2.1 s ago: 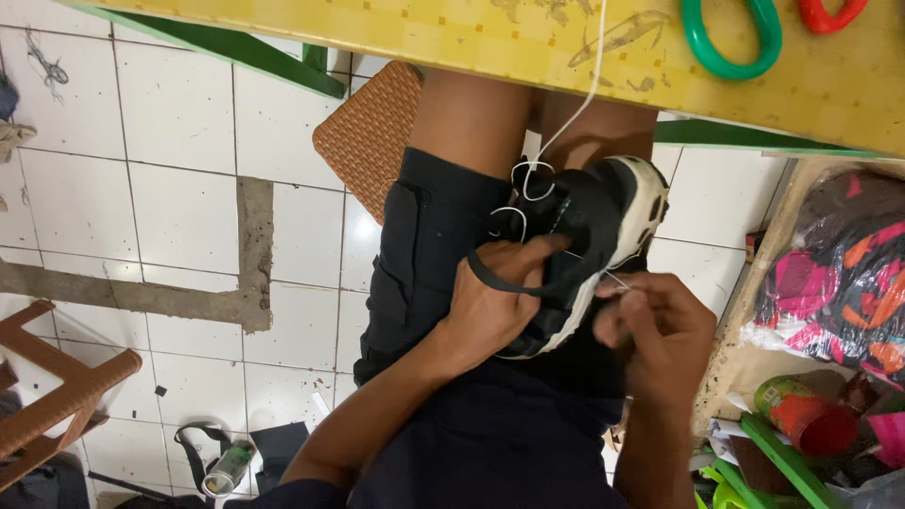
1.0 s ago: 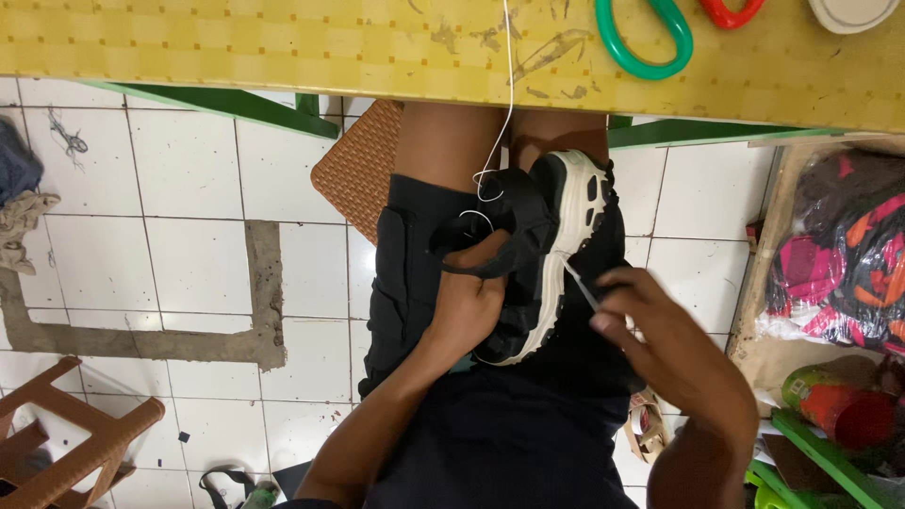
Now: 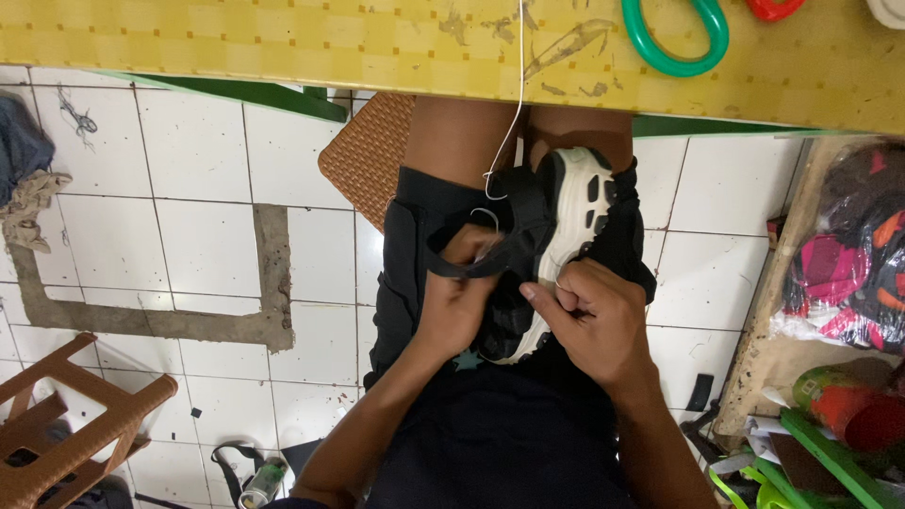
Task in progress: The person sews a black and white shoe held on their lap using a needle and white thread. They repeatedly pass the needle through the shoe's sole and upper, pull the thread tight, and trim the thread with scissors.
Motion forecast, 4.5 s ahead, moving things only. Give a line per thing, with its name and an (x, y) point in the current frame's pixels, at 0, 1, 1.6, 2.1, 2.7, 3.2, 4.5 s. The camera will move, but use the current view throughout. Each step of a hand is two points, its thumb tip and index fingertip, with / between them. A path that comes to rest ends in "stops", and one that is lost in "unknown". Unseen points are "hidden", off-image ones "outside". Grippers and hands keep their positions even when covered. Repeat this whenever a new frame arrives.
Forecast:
black and white shoe: (544, 252) (552, 249) (555, 250) (552, 246) (556, 247) (556, 245) (578, 254)
wooden-handled sewing awl: hidden hidden (623, 316) (617, 302) (619, 299) (617, 295) hidden
white thread: (499, 153) (498, 151) (501, 148) (501, 148) (501, 148) (501, 148) (510, 188)
left hand: (495, 245)/(508, 242) (511, 263)/(510, 241) (547, 285)/(534, 278) (548, 282)/(537, 265) (550, 282)/(534, 274) (556, 285)/(542, 277) (566, 292)/(556, 300)
right hand: (525, 283)/(574, 315) (533, 293)/(575, 309) (595, 298)/(588, 278) (583, 281)/(570, 263) (586, 278)/(569, 268) (589, 283)/(580, 274) (605, 280)/(638, 251)

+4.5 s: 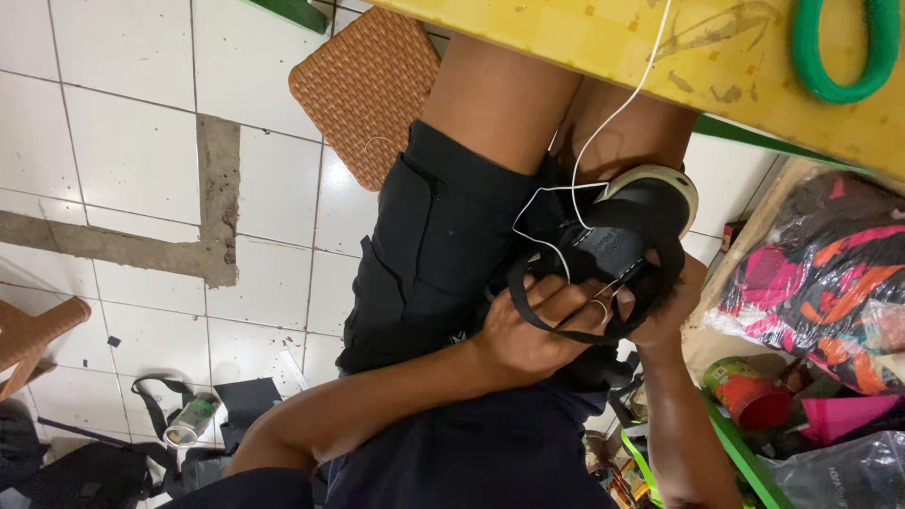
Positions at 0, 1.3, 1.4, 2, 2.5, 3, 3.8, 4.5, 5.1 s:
black and white shoe: (611, 262) (636, 266) (640, 264) (643, 269) (649, 276) (652, 278) (668, 283) (592, 264) (592, 259)
white thread: (574, 184) (614, 185) (617, 185) (644, 194) (616, 185) (628, 192) (612, 168) (542, 154) (540, 144)
left hand: (614, 314)/(599, 319) (615, 287)/(632, 256) (615, 292)/(629, 265) (629, 298)/(625, 284) (630, 299)/(604, 316) (640, 306)/(613, 312) (612, 289)/(645, 292) (576, 272)/(583, 247) (528, 257)/(534, 268)
right hand: (623, 288)/(659, 261) (639, 258)/(636, 279) (646, 252)/(641, 271) (679, 266)/(676, 271) (703, 326)/(686, 324) (671, 319)/(665, 314) (660, 303)/(647, 309) (635, 255)/(625, 255) (630, 268)/(614, 282)

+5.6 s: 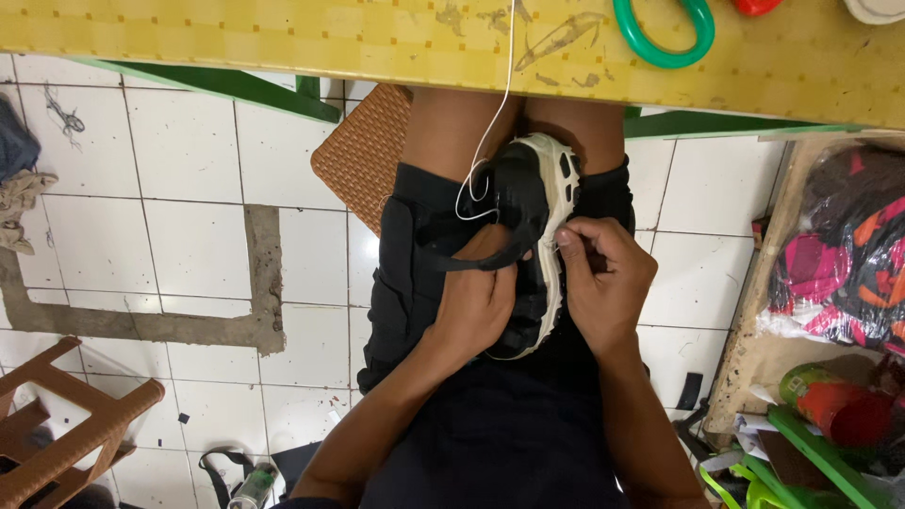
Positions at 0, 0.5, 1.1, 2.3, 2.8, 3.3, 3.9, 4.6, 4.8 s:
green and red handled scissors: (696, 18) (696, 18) (696, 18) (696, 18) (696, 18) (696, 18) outside (597, 335) (593, 331)
white thread: (474, 163) (473, 159) (476, 153) (488, 165) (493, 166) (491, 156) stops
left hand: (512, 243)/(531, 257) (515, 245)/(525, 254) (553, 260)/(530, 241) (533, 257)/(528, 269) (524, 254)/(527, 264) (535, 259)/(534, 249) (532, 256)/(543, 257) (538, 256)/(544, 244) (540, 257)/(542, 245)
right hand: (563, 224)/(561, 231) (570, 236)/(564, 232) (645, 278)/(634, 291) (547, 266)/(589, 283) (540, 259)/(596, 279) (656, 234)/(675, 198) (666, 33)/outside (648, 361)/(555, 344) (630, 366)/(557, 339)

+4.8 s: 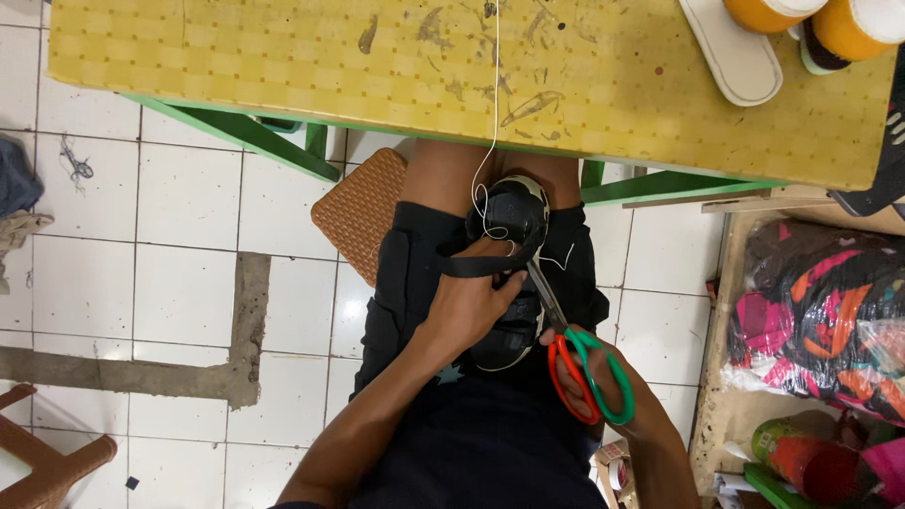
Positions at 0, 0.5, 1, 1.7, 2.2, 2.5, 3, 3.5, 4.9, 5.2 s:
black and white shoe: (509, 269) (512, 267) (501, 273) (464, 262) (440, 269) (432, 267) (428, 266) (432, 271) (498, 258) (525, 243)
green and red handled scissors: (566, 334) (565, 334) (555, 336) (512, 330) (508, 361) (504, 357) (500, 357) (545, 355) (656, 109) (656, 109)
white thread: (481, 187) (482, 187) (479, 188) (459, 190) (436, 191) (419, 194) (413, 199) (442, 181) stops
left hand: (520, 270)/(521, 259) (525, 270)/(525, 254) (508, 332)/(504, 314) (460, 295)/(461, 280) (421, 284)/(422, 288) (417, 290)/(418, 293) (414, 293)/(416, 302) (433, 313)/(416, 298) (515, 312)/(499, 293) (513, 296)/(500, 290)
right hand: (595, 350)/(535, 342) (577, 351)/(538, 344) (540, 358)/(531, 312) (506, 355)/(483, 311) (548, 360)/(485, 386) (546, 342)/(487, 387) (539, 349)/(484, 389) (570, 375)/(515, 365) (519, 328)/(536, 282) (517, 322)/(544, 282)

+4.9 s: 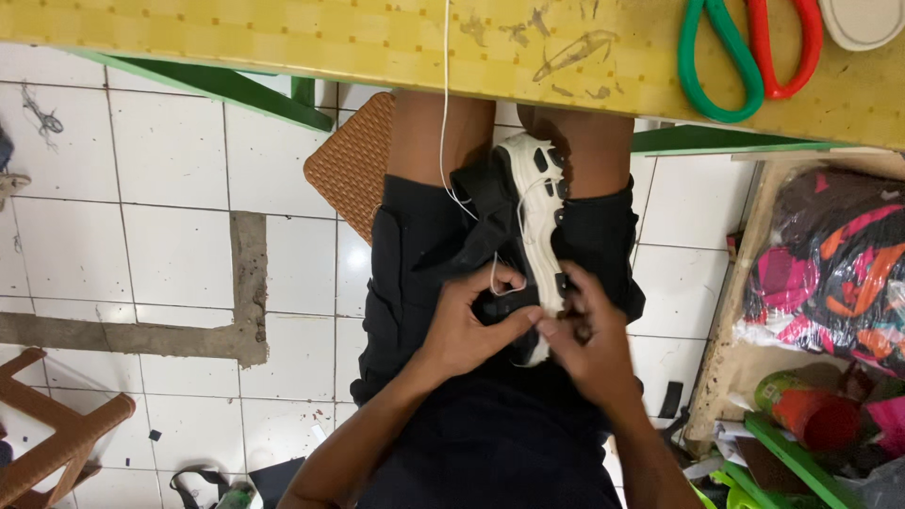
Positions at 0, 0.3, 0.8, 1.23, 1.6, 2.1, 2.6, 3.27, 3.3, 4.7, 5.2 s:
black and white shoe: (518, 240) (550, 225) (551, 234) (542, 230) (542, 232) (542, 228) (542, 227) (543, 220) (542, 220) (551, 227) (552, 233)
wooden-handled sewing awl: (577, 325) (568, 321) (576, 332) (595, 316) (606, 319) (604, 315) (604, 314) (594, 295) (593, 294) (593, 290) (617, 296)
white thread: (445, 177) (445, 177) (445, 177) (445, 177) (445, 177) (445, 177) (445, 177) (445, 177) (445, 177) (451, 203) (440, 234)
left hand: (539, 308)/(520, 286) (538, 293)/(522, 286) (543, 303)/(529, 286) (539, 303)/(524, 287) (538, 305)/(522, 287) (539, 303)/(524, 283) (538, 303)/(527, 287) (542, 302)/(532, 291) (543, 303)/(532, 292) (473, 286)/(479, 286) (490, 378)/(498, 368)
right hand: (540, 318)/(560, 265) (537, 311)/(568, 263) (540, 327)/(564, 274) (588, 319)/(572, 289) (575, 304)/(556, 288) (571, 299)/(552, 288) (577, 305)/(557, 287) (574, 289)/(533, 260) (573, 289)/(531, 261) (568, 283)/(551, 269) (514, 373)/(513, 364)

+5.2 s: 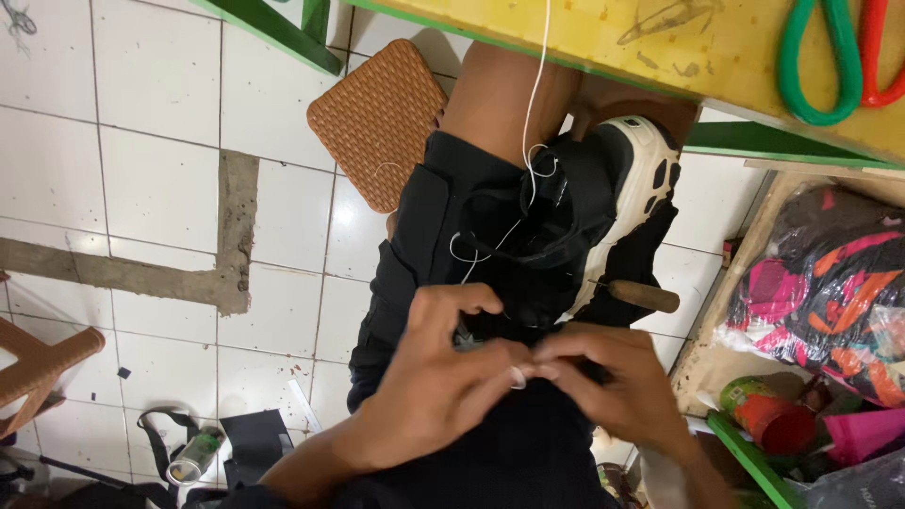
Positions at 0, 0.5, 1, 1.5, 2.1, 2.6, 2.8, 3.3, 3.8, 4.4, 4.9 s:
wooden-handled sewing awl: (639, 296) (639, 296) (639, 296) (639, 296) (639, 296) (639, 296) (639, 296) (619, 298) (587, 277) (630, 278) (655, 301)
white thread: (523, 212) (532, 216) (515, 254) (526, 275) (502, 250) (484, 250) (479, 245) (474, 249) (465, 250) (451, 250) (454, 250)
left hand: (521, 372)/(528, 361) (524, 375)/(552, 345) (550, 170)/(559, 150) (269, 166)/(193, 110) (454, 174)/(372, 175) (453, 262)/(452, 269) (588, 362)/(590, 333) (564, 278)/(578, 280) (568, 278)/(584, 266) (607, 305)/(598, 254) (571, 276)/(590, 258)
right hand: (537, 366)/(536, 356) (537, 362)/(537, 359) (543, 320)/(542, 288) (597, 314)/(580, 312) (655, 382)/(641, 366) (623, 346)/(609, 346) (583, 347)/(578, 350) (614, 293)/(622, 279) (604, 281)/(615, 299) (606, 271)/(644, 273) (614, 305)/(650, 321)

